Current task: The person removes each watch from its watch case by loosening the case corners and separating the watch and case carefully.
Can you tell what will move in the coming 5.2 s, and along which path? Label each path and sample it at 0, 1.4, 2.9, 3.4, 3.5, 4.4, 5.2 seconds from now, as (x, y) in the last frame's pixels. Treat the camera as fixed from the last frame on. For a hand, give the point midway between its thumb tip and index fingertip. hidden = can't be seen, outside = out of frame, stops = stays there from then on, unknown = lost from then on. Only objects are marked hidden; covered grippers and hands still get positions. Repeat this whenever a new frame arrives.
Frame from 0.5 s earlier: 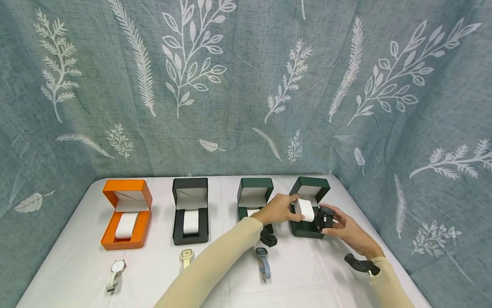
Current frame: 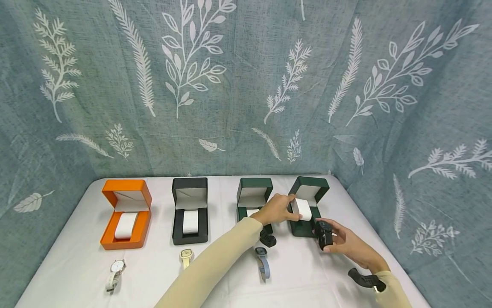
black wristwatch: (324, 234) (315, 253) (316, 260) stops
left hand: (303, 204) (303, 205) (306, 209) (308, 209) stops
right hand: (323, 230) (320, 246) (329, 234) (328, 223) (327, 222) (321, 215) (321, 214)

